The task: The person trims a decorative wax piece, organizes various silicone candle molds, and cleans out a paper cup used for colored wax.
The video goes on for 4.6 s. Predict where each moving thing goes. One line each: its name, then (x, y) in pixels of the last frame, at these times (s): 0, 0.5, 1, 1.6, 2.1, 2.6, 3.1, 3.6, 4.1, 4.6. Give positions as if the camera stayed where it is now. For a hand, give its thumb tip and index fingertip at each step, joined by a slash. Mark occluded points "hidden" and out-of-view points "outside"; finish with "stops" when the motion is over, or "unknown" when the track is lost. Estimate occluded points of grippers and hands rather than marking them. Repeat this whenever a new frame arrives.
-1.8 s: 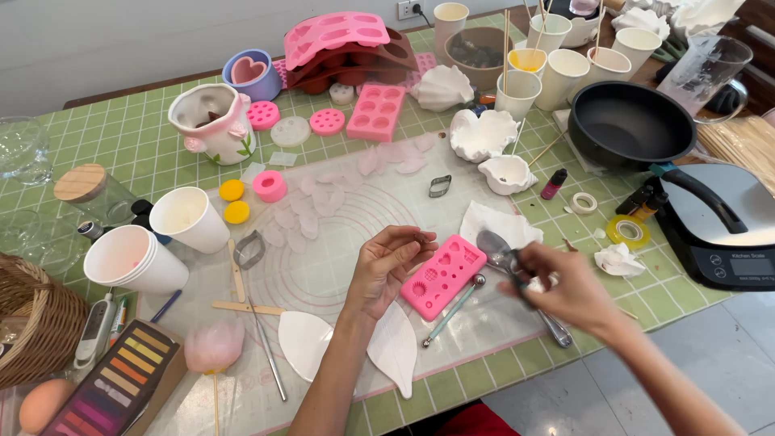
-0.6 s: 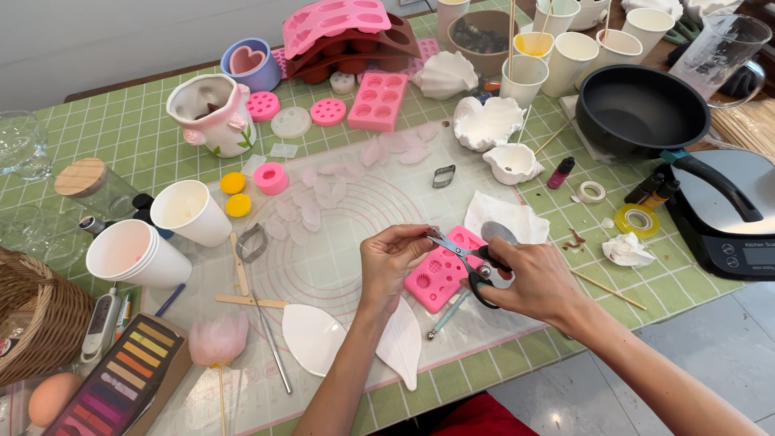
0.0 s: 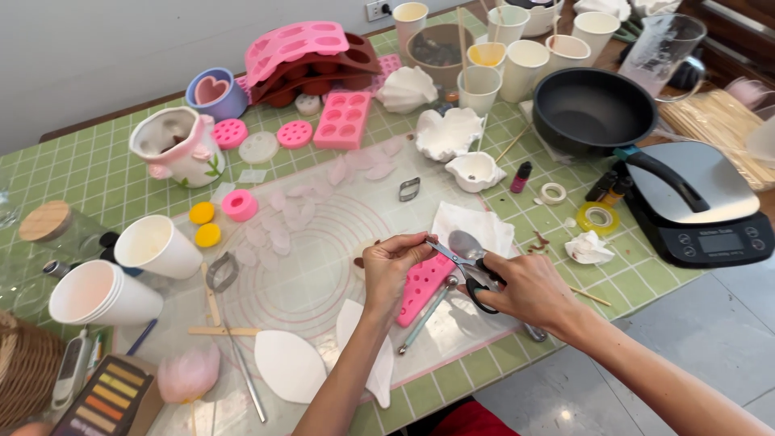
black-handled scissors: (461, 263) (506, 256) (559, 224) (539, 203) (523, 201) (483, 202) (442, 216) (431, 217) (415, 226) (423, 224)
small brown wax piece: (431, 240) (477, 217) (507, 225) (497, 223) (482, 223) (414, 206) hidden hidden hidden hidden
left hand: (427, 247)/(428, 234) (471, 226)/(473, 214) (497, 225)/(502, 215) (489, 229)/(492, 217) (473, 222)/(476, 225) (403, 214)/(408, 200) (165, 141)/(159, 128) (374, 263)/(372, 240) (367, 267)/(374, 245) (376, 257)/(370, 244)
right hand: (477, 292)/(489, 273) (504, 272)/(533, 279) (526, 242)/(537, 235) (503, 218)/(510, 218) (490, 221)/(498, 219) (453, 223)/(467, 217) (421, 237)/(428, 235) (409, 242)/(413, 234) (394, 262)/(399, 242) (396, 266)/(404, 243)

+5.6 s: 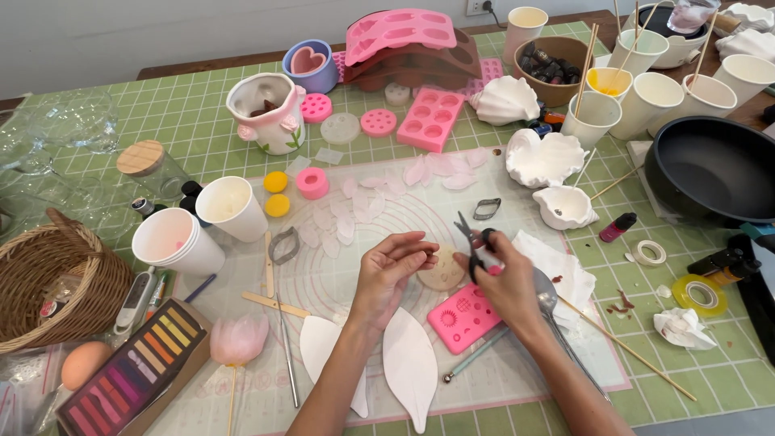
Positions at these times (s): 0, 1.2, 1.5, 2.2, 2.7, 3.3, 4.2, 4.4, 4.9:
black-handled scissors: (473, 245) (542, 262) (506, 266) (499, 264) (495, 263) (499, 266) (504, 274) (510, 280) (542, 286)
tiny brown wax piece: (434, 258) hidden hidden (476, 241) (474, 241) (477, 244) (480, 245) (487, 248) (522, 249)
left hand: (420, 255)/(422, 235) (466, 228)/(476, 223) (454, 232)/(464, 226) (467, 244)/(476, 236) (465, 245)/(475, 238) (466, 246)/(473, 240) (470, 248)/(476, 244) (476, 251)/(482, 246) (507, 256)/(513, 246)
right hand: (461, 259)/(476, 244) (519, 282)/(532, 276) (488, 295)/(529, 300) (484, 300)/(528, 288) (476, 302)/(527, 289) (482, 302)/(532, 297) (495, 301)/(536, 314) (497, 308)/(538, 321) (524, 308)/(572, 332)

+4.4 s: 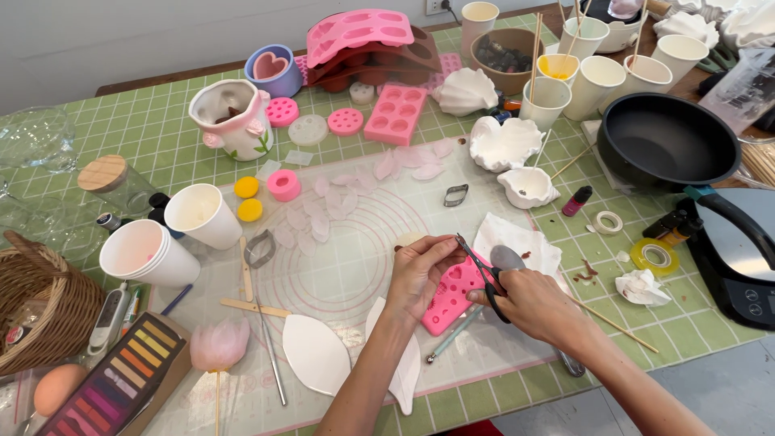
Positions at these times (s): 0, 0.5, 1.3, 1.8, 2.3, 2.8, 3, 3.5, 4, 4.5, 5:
black-handled scissors: (482, 269) (513, 272) (580, 249) (637, 256) (625, 259) (593, 256) (585, 250) (549, 248) (473, 228) (491, 235) (466, 213)
tiny brown wax piece: (458, 240) (491, 238) hidden hidden hidden hidden hidden hidden hidden hidden hidden
brown oval wax piece: (398, 248) (398, 248) (398, 248) (398, 248) (398, 248) (398, 248) (398, 248) (398, 248) (398, 248) (398, 248) (417, 229)
round beige silicone mold: (412, 242) (412, 242) (412, 242) (412, 242) (412, 242) (412, 242) (412, 242) (412, 242) (412, 242) (412, 242) (432, 238)
left hand: (448, 244)/(453, 238) (477, 246)/(482, 236) (536, 251)/(544, 244) (546, 235)/(549, 231) (572, 274)/(587, 256) (540, 269)/(541, 257) (526, 265)/(528, 257) (244, 98)/(245, 90) (293, 132)/(290, 128) (389, 257)/(388, 241) (427, 242)/(411, 219)
right hand: (471, 297)/(511, 306) (497, 294)/(544, 314) (556, 247)/(534, 259) (583, 262)/(572, 261) (571, 265)/(561, 268) (545, 258)/(527, 264) (535, 259)/(526, 264) (548, 265)/(541, 259) (479, 242)/(470, 240) (481, 255)/(478, 262) (436, 240)/(446, 226)

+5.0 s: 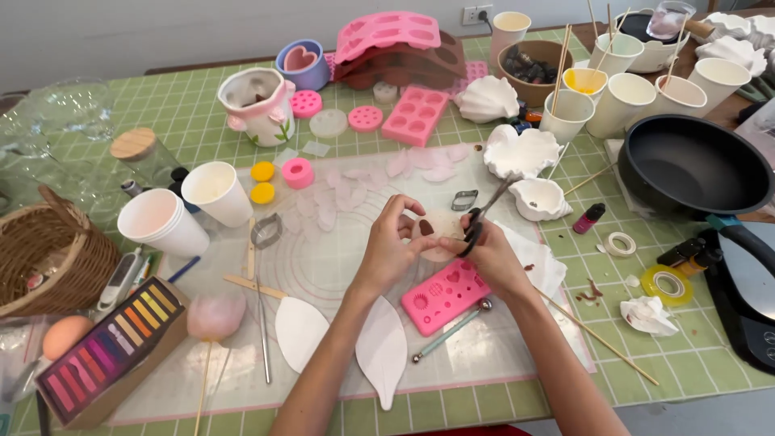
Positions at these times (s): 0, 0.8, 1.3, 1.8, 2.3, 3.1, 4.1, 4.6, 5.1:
black-handled scissors: (478, 218) (479, 225) (513, 221) (561, 229) (640, 246) (643, 278) (568, 284) (530, 245) (501, 227)
brown oval wax piece: (425, 226) (409, 240) (414, 231) (431, 238) (592, 251) (567, 201) stops
round beige silicone mold: (438, 236) (436, 253) (454, 246) (454, 246) (454, 246) (454, 246) (326, 103) (324, 111) (345, 100)
left hand: (435, 243)/(422, 218) (404, 240)/(407, 234) (400, 235)/(409, 222) (420, 236)/(426, 227) (572, 249)/(588, 241) (552, 232)/(566, 218) (314, 107)/(314, 105) (312, 106)/(312, 105) (317, 81)/(323, 91)
right hand: (446, 242)/(457, 230) (440, 261)/(457, 243) (523, 240)/(525, 219) (554, 248)/(559, 225) (614, 264)/(638, 259) (601, 282)/(624, 283) (575, 303)/(594, 280) (546, 280)/(560, 265) (521, 267)/(532, 271)

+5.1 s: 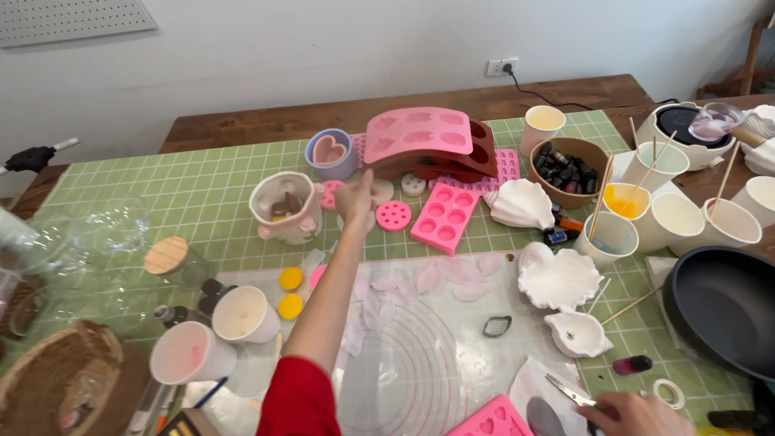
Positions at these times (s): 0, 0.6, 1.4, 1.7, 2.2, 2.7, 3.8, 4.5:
black-handled scissors: (581, 401) (520, 209) stops
pink heart-shaped mold: (328, 150) (328, 150) (328, 150) (349, 168) (325, 124) (214, 135) stops
large pink tulip mold tray: (418, 132) (418, 132) (418, 132) (418, 132) (418, 132) (418, 132) (444, 164) (374, 103)
left hand: (367, 181)/(372, 190) (468, 296)/(466, 289) (331, 168)/(335, 171) (340, 174)/(342, 176) (313, 136)/(317, 139) (274, 173)/(265, 161) (397, 157)/(388, 165) (332, 58)/(335, 58)
right hand: (585, 410)/(595, 411) (449, 289)/(449, 273) (416, 340)/(426, 342) (407, 333)/(420, 336) (407, 333)/(421, 337) (412, 329)/(425, 334) (411, 339)/(424, 343) (413, 338)/(425, 341)

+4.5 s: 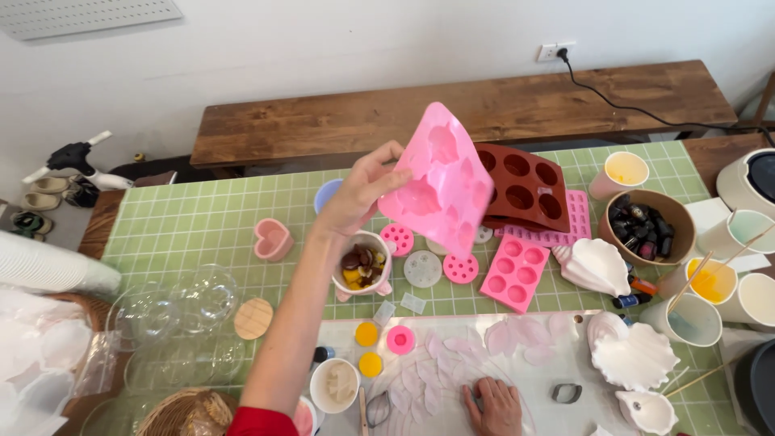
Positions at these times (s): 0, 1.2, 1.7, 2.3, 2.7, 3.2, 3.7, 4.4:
large pink tulip mold tray: (438, 179) (521, 381) (568, 267) (585, 276) (574, 285) (541, 292) (527, 290) outside
brown eight-cavity mold tray: (515, 184) (515, 184) (515, 184) (496, 168) (430, 95) (217, 149) (215, 218) (213, 220)
left hand: (408, 175)/(408, 167) (454, 192)/(460, 192) (434, 193)/(430, 207) (450, 173)/(453, 183) (393, 109)/(403, 109) (227, 153)/(233, 153) (193, 226)/(192, 223) (487, 374)/(497, 332)
right hand: (466, 388)/(479, 395) (525, 308)/(519, 281) (565, 298)/(555, 266) (605, 312)/(592, 279) (604, 310)/(596, 278) (574, 305)/(566, 275) (576, 304)/(567, 279) (564, 354)/(538, 330)

